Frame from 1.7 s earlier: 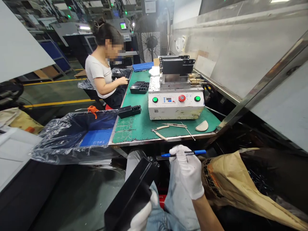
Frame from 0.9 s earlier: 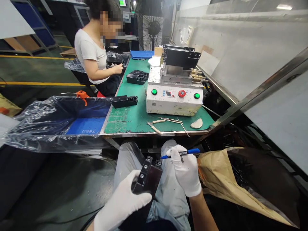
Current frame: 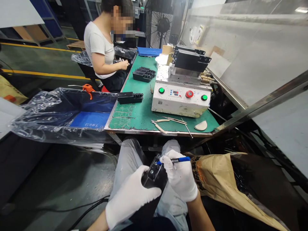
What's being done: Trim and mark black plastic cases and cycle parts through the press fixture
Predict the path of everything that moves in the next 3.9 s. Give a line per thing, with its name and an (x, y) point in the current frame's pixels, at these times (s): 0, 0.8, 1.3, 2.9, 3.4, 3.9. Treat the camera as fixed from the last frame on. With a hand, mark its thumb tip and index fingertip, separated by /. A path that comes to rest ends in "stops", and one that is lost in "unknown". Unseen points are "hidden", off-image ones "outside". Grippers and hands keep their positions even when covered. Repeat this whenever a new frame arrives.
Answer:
black plastic case with metal inserts: (151, 188) (146, 185) (147, 176) (138, 85) stops
blue marker pen: (175, 160) (166, 164) (175, 163) (220, 99) (213, 100) hidden
black plastic case: (189, 50) (189, 50) (189, 50) (189, 50) (189, 50) (194, 46)
left hand: (155, 189)/(152, 178) (154, 182)/(149, 174) (153, 174)/(149, 166) unknown
right hand: (164, 156)/(162, 163) (157, 161)/(156, 167) (167, 157)/(162, 163) (217, 98)/(214, 103) (211, 104)/(209, 108) (191, 63)/(194, 50)

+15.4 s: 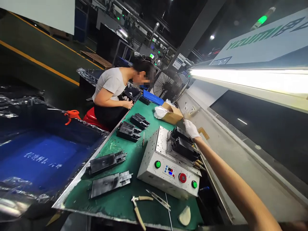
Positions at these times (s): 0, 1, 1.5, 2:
thin metal rod: (169, 212) (171, 220) outside outside
left hand: (147, 214)/(143, 220) (156, 216)/(157, 202) (161, 230)/(161, 209) outside/(195, 226)

